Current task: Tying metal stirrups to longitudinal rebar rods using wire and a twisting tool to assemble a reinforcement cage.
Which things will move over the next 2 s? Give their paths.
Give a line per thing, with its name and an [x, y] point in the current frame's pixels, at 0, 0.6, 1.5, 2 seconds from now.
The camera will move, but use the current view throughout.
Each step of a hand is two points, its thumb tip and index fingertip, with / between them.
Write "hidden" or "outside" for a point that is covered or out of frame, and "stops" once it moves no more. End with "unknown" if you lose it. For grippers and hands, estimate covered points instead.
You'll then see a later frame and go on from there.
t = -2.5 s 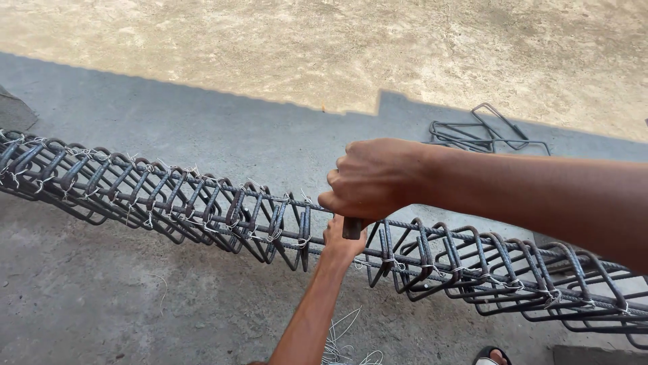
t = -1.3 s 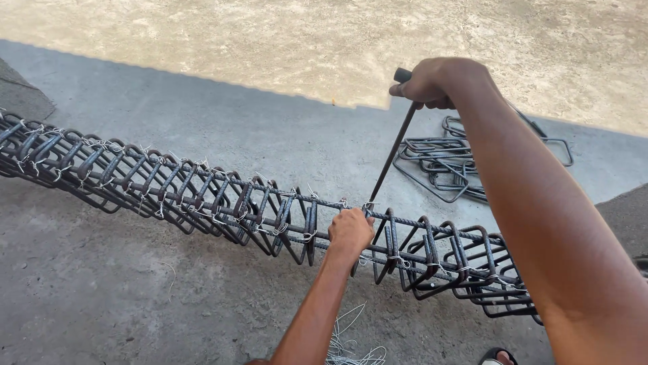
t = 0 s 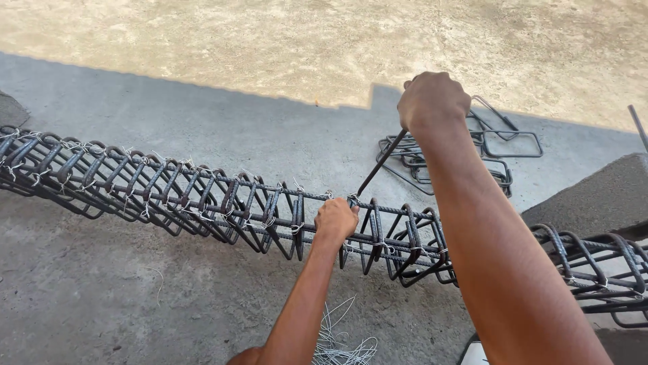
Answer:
T-handle wire twisting tool: [390, 150] [403, 152] [418, 177] [384, 174]
left hand: [356, 206]/[345, 214] [354, 213]/[343, 213] [346, 205]/[347, 216] [347, 208]/[352, 226]
right hand: [415, 83]/[437, 110] [425, 118]/[430, 116] [450, 156]/[446, 172] [375, 180]/[384, 185]

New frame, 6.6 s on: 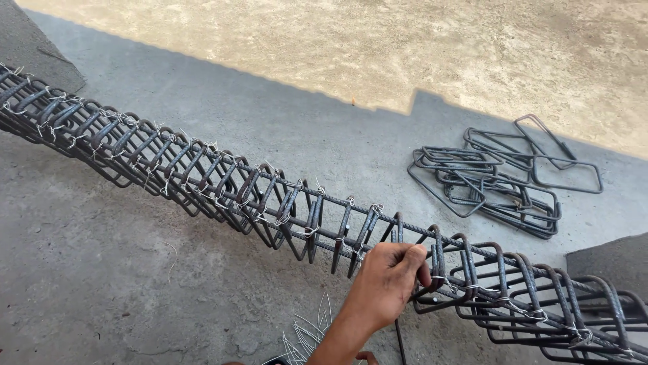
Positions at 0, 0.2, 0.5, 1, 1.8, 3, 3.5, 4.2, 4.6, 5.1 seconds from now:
folded tie wire: hidden hidden hidden hidden hidden hidden hidden [436, 340] [433, 312] [469, 309]
left hand: [424, 248]/[428, 287] [430, 259]/[422, 284] [406, 267]/[389, 274] [368, 310]/[362, 306] outside/[361, 364] [403, 348]/[404, 352] [404, 345]/[405, 350] [427, 321]/[423, 334] [448, 291]/[442, 310] [482, 270]/[457, 299]

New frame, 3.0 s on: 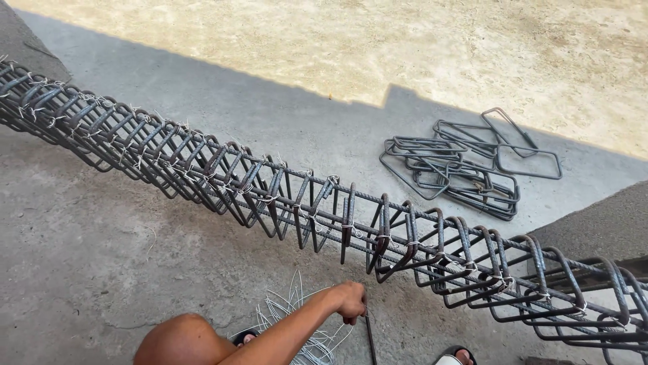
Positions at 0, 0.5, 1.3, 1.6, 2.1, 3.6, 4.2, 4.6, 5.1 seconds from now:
folded tie wire: hidden hidden [372, 288] [370, 263] [398, 256] [409, 249] [412, 261] [413, 261] [384, 219]
left hand: [358, 312]/[361, 317] [359, 310]/[361, 315] [364, 271]/[363, 284] [379, 240]/[375, 258] [404, 217]/[389, 248] [400, 211]/[430, 239] [413, 229]/[416, 253] [414, 232]/[415, 251] [353, 205]/[337, 211]

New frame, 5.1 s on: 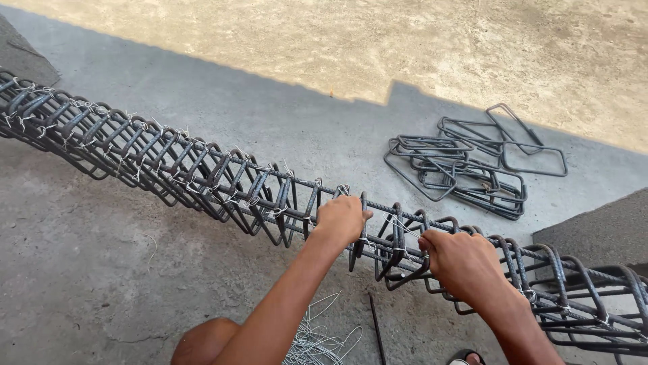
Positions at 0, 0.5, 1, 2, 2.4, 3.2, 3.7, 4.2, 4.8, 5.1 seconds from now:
folded tie wire: [400, 225] [375, 215] [369, 207] [372, 203] [369, 188] [366, 195] stops
left hand: [366, 210]/[349, 216] [365, 223]/[353, 226] [354, 175]/[352, 176] [357, 181]/[358, 185] [363, 190]/[365, 190] [368, 204]/[366, 195] [369, 199]/[366, 197] [365, 199]/[366, 197] [367, 193]/[360, 204] [367, 193]/[362, 195]
right hand: [425, 244]/[429, 250] [396, 233]/[397, 235] [378, 214]/[385, 209] [398, 216]/[391, 212] [389, 189]/[389, 193] [372, 199]/[380, 195] [369, 188]/[368, 190] [370, 192]/[368, 194] [372, 196]/[365, 194] [368, 195]/[371, 195]

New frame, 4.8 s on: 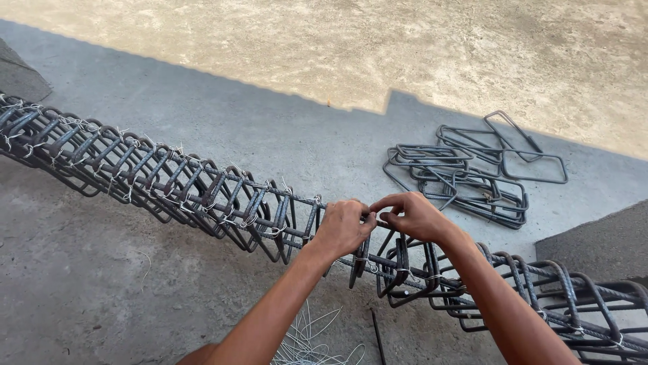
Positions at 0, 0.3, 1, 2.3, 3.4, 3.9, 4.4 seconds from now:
left hand: [375, 216]/[368, 226] [375, 215]/[370, 217] [365, 202]/[360, 206] [363, 201]/[362, 205] [370, 193]/[363, 200] [368, 194]/[365, 200] [372, 199]/[373, 199]
right hand: [380, 218]/[373, 216] [376, 218]/[380, 218] [371, 213]/[380, 212] [378, 214]/[390, 223] [393, 324]/[411, 348] unknown

